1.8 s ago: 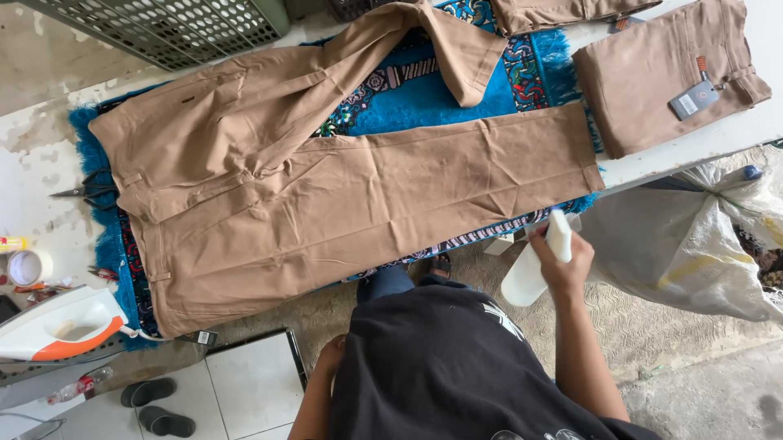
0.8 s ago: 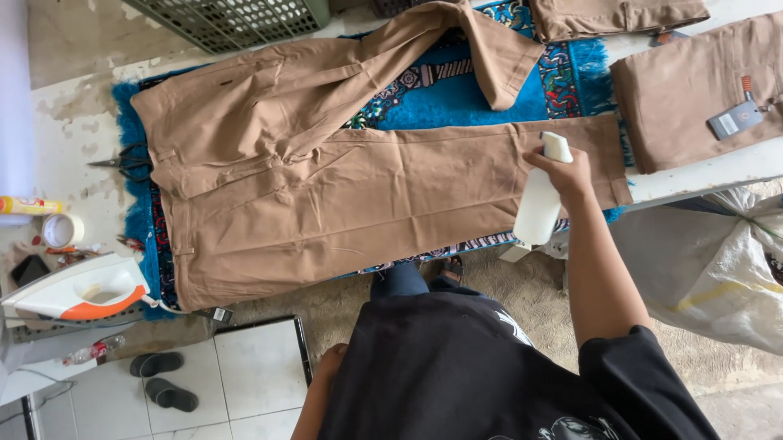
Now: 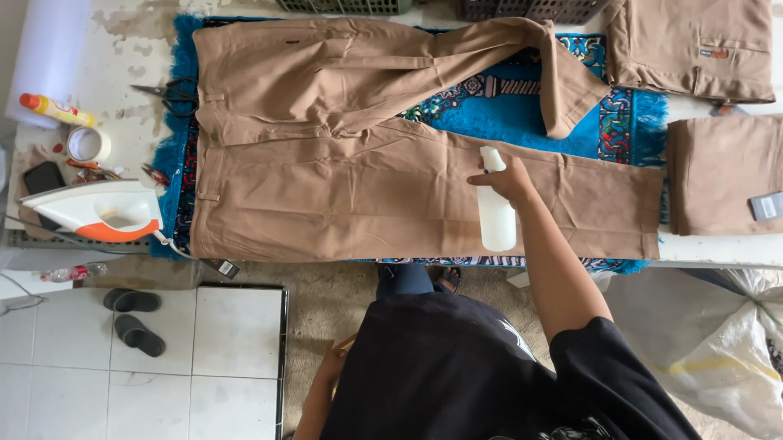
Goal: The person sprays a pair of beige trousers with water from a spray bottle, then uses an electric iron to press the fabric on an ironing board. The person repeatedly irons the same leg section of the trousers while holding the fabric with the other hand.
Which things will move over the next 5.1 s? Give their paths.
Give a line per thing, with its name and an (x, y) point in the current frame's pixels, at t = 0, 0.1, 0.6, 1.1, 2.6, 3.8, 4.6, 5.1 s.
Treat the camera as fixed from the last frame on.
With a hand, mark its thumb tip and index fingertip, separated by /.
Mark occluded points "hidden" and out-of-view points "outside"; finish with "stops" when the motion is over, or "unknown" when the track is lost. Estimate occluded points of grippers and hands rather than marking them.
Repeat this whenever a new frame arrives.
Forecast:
white spray bottle: (495, 208) (494, 207) (524, 295) (524, 280) (486, 307) (384, 303) (376, 284) (379, 232)
left hand: (356, 343)/(362, 335) (360, 349)/(355, 362) (365, 345)/(361, 352) (359, 324)/(361, 324) (324, 310)/(340, 326) (193, 261)/(217, 266) (223, 255)/(232, 256) (217, 252)/(222, 256)
right hand: (469, 181)/(483, 169) (468, 177)/(480, 170) (508, 275)/(516, 273) (504, 263)/(518, 257) (473, 286)/(479, 284) (376, 270)/(387, 272) (378, 256)/(385, 256) (368, 198)/(379, 196)

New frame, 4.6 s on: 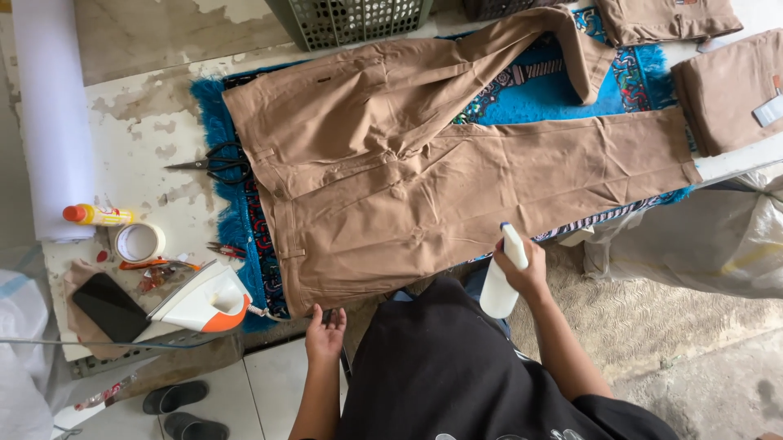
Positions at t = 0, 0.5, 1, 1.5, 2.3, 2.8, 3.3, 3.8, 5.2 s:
white spray bottle: (503, 277) (489, 229) (471, 234) (476, 299) (412, 268) (414, 304) (471, 301) (428, 284) (462, 309)
small black clothing tag: (328, 317) (325, 319) (321, 321) (321, 322) (316, 325) (313, 329) (302, 332) (305, 318) hidden
left hand: (316, 306)/(319, 304) (314, 304)/(315, 307) (307, 306)/(313, 302) (315, 305)/(313, 308) (317, 313)/(308, 325) (317, 320)/(305, 335) (299, 335)/(290, 354) (336, 296)/(336, 303) (314, 299)/(321, 293)
right hand: (496, 251)/(500, 250) (468, 202)/(477, 197) (445, 210)/(452, 196) (450, 294)/(452, 283) (382, 258)/(386, 249) (377, 320)/(375, 301) (442, 296)/(447, 283) (393, 278)/(400, 262) (434, 301)/(441, 292)

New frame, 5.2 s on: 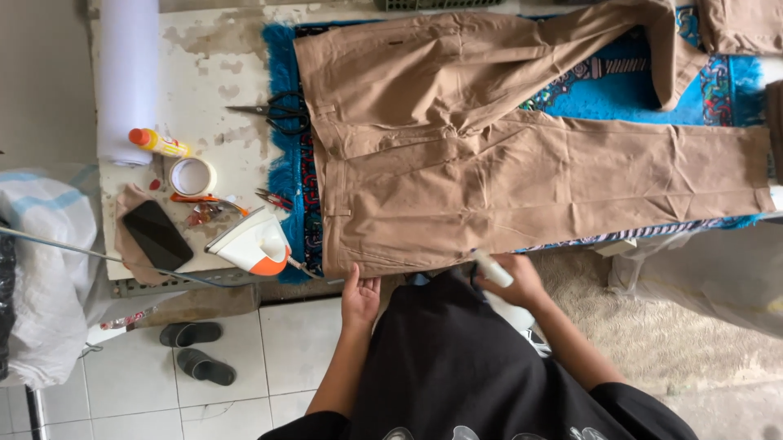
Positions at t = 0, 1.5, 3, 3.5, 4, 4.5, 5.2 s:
white spray bottle: (503, 296) (352, 182) (252, 164) stops
white and orange electric iron: (253, 243) (253, 243) (297, 288) (539, 207) (654, 195) (618, 200) (602, 149)
left hand: (354, 261)/(358, 257) (332, 285)/(317, 282) (312, 298)/(301, 297) (559, 215)/(537, 220) (681, 180)/(662, 209) (586, 207)/(577, 173) (579, 212)/(569, 178)
right hand: (478, 282)/(485, 274) (330, 186)/(336, 151) (638, 263)/(635, 260) (683, 229)/(690, 210) (654, 217)/(673, 185) (621, 211)/(632, 180) (609, 160)/(623, 124)

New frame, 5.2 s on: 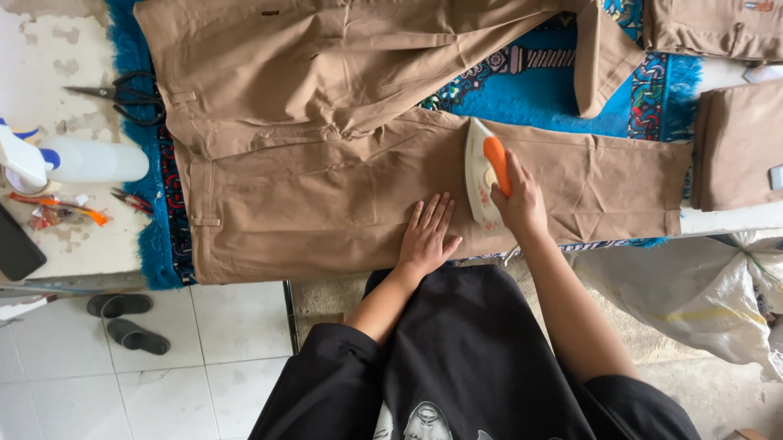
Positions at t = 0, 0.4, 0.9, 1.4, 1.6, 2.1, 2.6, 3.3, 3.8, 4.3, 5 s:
white and orange electric iron: (488, 174) (499, 240) (496, 198) (498, 217) (494, 199) (495, 181) (493, 169) (492, 175) (491, 198) (496, 223) (495, 243)
left hand: (460, 239)/(453, 202) (461, 239)/(454, 201) (480, 131)/(474, 124) (481, 128)/(477, 115) (479, 121)/(477, 113) (466, 123)/(475, 102) (455, 147)/(459, 112) (457, 187)/(453, 153) (461, 232)/(454, 196) stops
right hand: (493, 187)/(510, 149) (505, 259)/(519, 225) (494, 211)/(513, 179) (495, 233)/(513, 201) (493, 214)/(510, 182) (496, 193)/(511, 162) (495, 181)/(507, 148) (494, 189)/(508, 155) (495, 215)/(508, 181) (502, 242)/(512, 208) (500, 263)/(509, 227)

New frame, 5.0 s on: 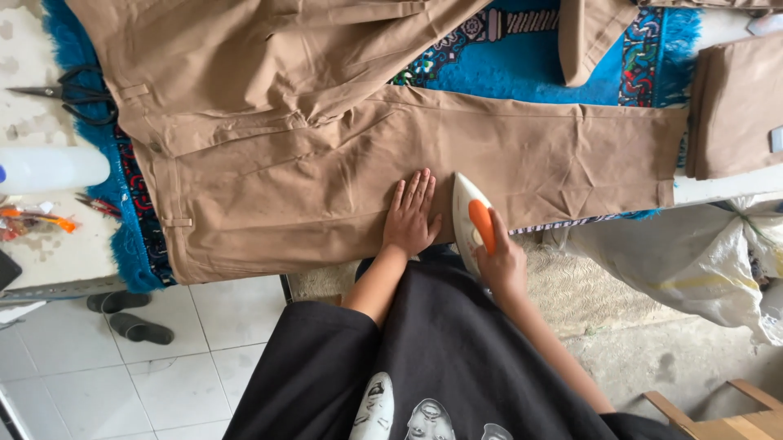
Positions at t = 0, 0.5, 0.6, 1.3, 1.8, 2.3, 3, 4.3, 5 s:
white and orange electric iron: (477, 226) (472, 207) (475, 233) (527, 177) (481, 206) (604, 203) (603, 193) (618, 195) (623, 191)
right hand: (483, 247)/(492, 210) (475, 227)/(488, 189) (478, 253)/(490, 217) (531, 192)/(552, 155) (485, 226)/(499, 189) (604, 212)/(635, 185) (605, 207)/(633, 182) (621, 206)/(649, 178) (626, 203)/(653, 177)

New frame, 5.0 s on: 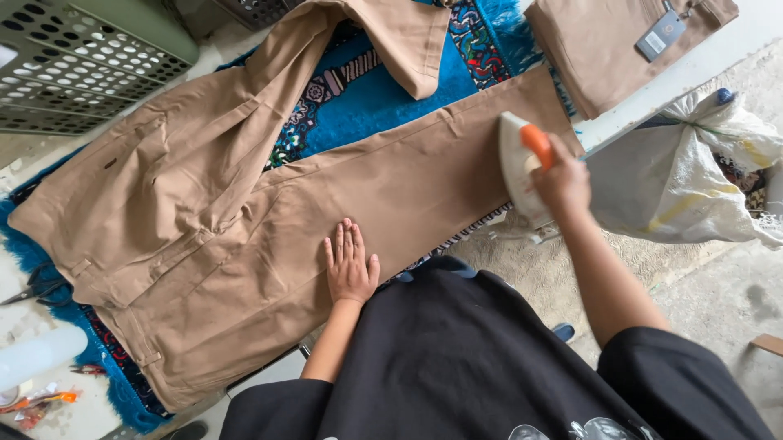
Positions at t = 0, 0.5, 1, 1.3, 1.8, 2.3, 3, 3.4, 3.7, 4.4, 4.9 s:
white and orange electric iron: (529, 160) (466, 198) (517, 159) (473, 192) (515, 166) (536, 151) (482, 194) (530, 153) (452, 205) (445, 222) (512, 161)
left hand: (375, 257)/(355, 225) (366, 267)/(353, 234) (364, 267)/(352, 233) (362, 267)/(351, 233) (362, 268)/(351, 234) (362, 268)/(351, 234) (362, 268)/(351, 234) (361, 268)/(350, 234) (359, 270)/(348, 238) (356, 275)/(345, 241) (354, 274)/(343, 242)
right hand: (538, 170)/(548, 136) (482, 200)/(446, 203) (538, 153)/(518, 156) (486, 188)/(480, 192) (532, 165)/(520, 166) (563, 148)/(552, 147) (502, 193)/(492, 194) (557, 150)/(541, 150) (467, 208)/(464, 209) (461, 228)/(460, 225) (530, 153)/(517, 153)

